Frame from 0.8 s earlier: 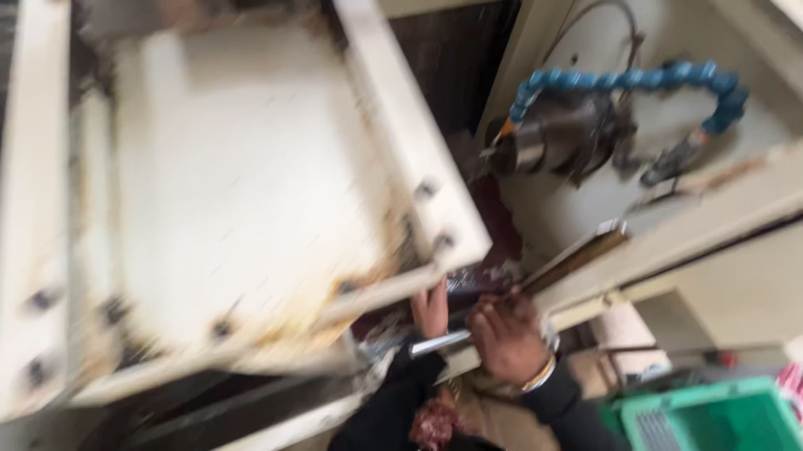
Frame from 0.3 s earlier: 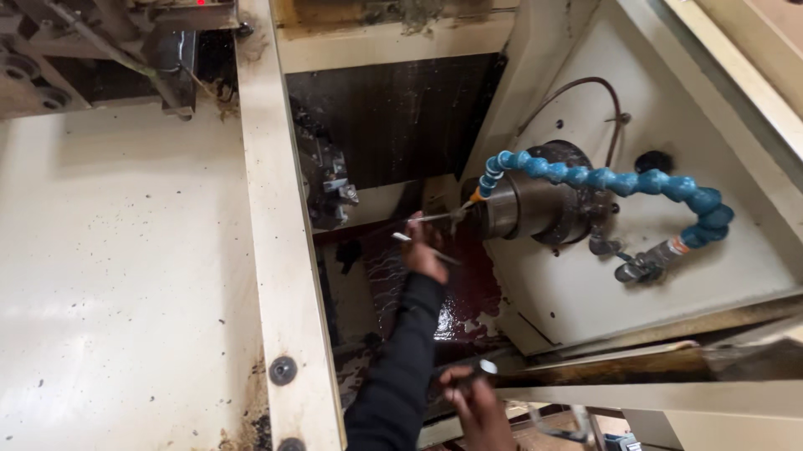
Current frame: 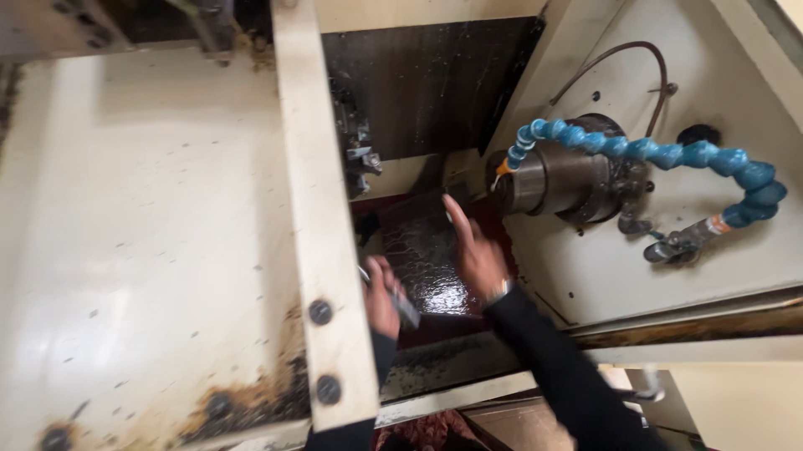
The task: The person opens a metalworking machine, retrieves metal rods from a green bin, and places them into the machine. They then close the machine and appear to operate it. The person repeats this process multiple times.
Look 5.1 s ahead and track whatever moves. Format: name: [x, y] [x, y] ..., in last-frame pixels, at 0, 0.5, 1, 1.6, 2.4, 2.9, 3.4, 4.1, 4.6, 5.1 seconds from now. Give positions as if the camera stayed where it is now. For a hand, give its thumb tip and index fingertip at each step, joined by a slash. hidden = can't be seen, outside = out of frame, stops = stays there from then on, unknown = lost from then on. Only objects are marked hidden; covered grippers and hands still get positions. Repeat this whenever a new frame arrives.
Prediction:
pair of machined steel rods: [394, 298] [294, 435] [259, 428] [264, 430] [237, 418] outside outside outside outside outside
single steel rod: [452, 219] [468, 175] [488, 170] hidden hidden hidden hidden hidden hidden hidden
cream sliding machine door with windows: hidden hidden hidden hidden hidden outside outside outside [160, 349] hidden
cream sliding machine door with windows: [703, 345] [703, 345] hidden hidden hidden hidden hidden [532, 257] [476, 351] [518, 425]
left hand: [371, 264]/[385, 269] [303, 427]/[307, 415] [267, 421]/[270, 407] [272, 423]/[271, 411] [241, 406]/[248, 395] outside outside outside/[55, 444] [162, 439]/[168, 424] outside
right hand: [465, 243]/[454, 208] [459, 184]/[432, 171] [481, 181]/[472, 174] [482, 172]/[473, 165] [470, 216]/[461, 202] [359, 268]/[353, 255] unknown

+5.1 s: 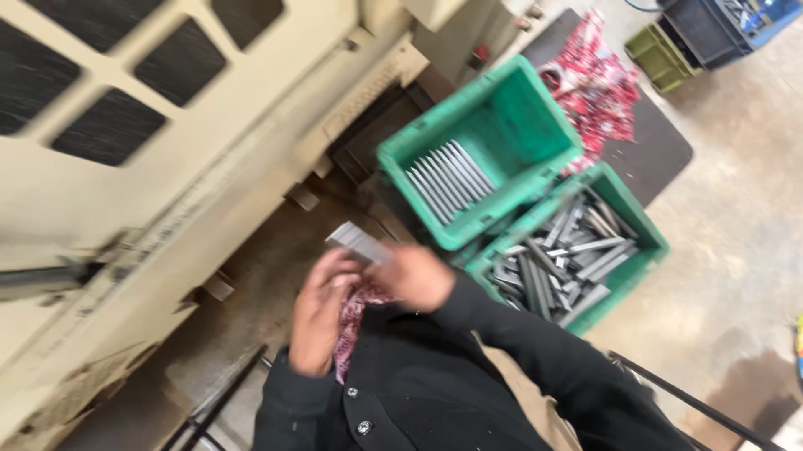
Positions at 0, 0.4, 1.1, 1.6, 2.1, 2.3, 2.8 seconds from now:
pair of machined steel rods: [361, 246] [575, 219] [391, 284] [348, 323] [338, 334] [335, 339] [307, 349]
small metal ring gauge: hidden [504, 241] [364, 299] [321, 358] [304, 365] [302, 373] [294, 365]
left hand: [340, 279]/[342, 256] [503, 274]/[499, 267] [348, 291]/[367, 288] [293, 350]/[319, 344] [278, 359]/[305, 353] [273, 365]/[302, 358] [271, 360]/[294, 356]
right hand: [375, 270]/[368, 258] [558, 235]/[553, 232] [398, 293]/[410, 299] [358, 332]/[367, 341] [348, 345]/[357, 336] [343, 350]/[355, 344] [330, 355]/[332, 355]

